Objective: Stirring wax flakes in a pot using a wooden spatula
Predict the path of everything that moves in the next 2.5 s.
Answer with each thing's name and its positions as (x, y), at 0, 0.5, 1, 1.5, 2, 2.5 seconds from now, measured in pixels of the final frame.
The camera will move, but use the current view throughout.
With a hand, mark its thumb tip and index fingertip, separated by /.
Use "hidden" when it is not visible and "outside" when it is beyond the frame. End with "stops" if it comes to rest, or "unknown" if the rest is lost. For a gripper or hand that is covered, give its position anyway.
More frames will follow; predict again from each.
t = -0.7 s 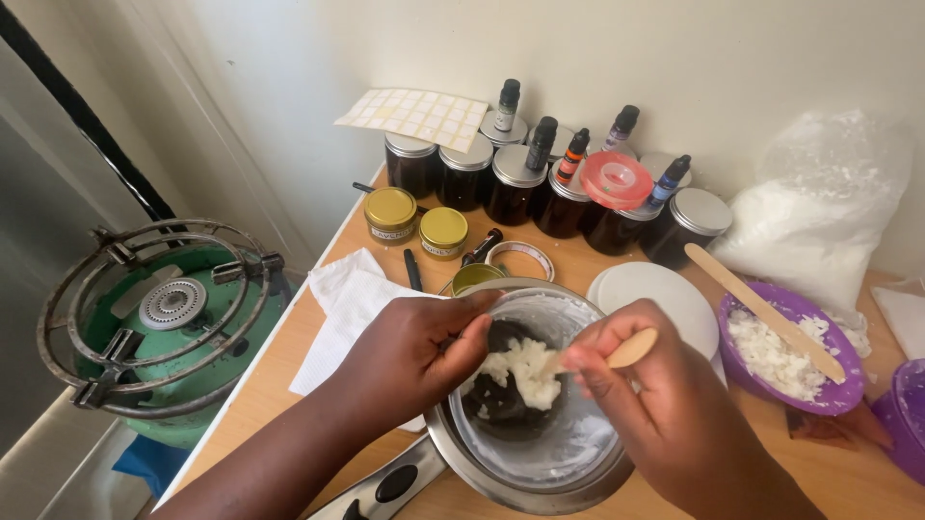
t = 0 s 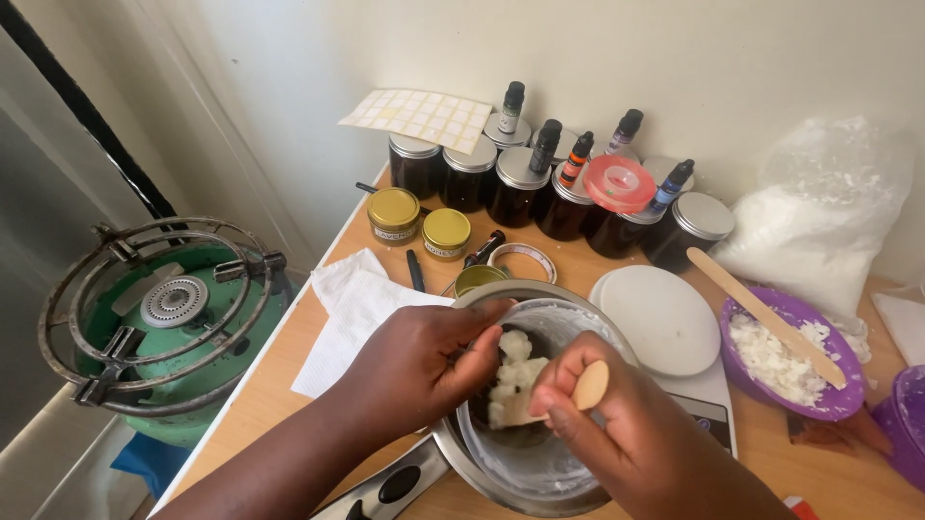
wooden spatula: (552, 400) (599, 368) (563, 365) (603, 391) (615, 375) (567, 365)
translucent plastic container of wax: (542, 397) (540, 393) (542, 394) (541, 390) (533, 377) (534, 389)
left hand: (495, 337)/(512, 305) (492, 328)/(514, 303) (492, 336)/(511, 305) (488, 325)/(512, 307) (480, 307)/(488, 331) (485, 316)/(479, 349)
right hand: (549, 393)/(563, 405) (593, 359)/(601, 362) (570, 369)/(567, 372) (589, 377)/(604, 392) (623, 356)/(593, 343) (574, 356)/(549, 359)

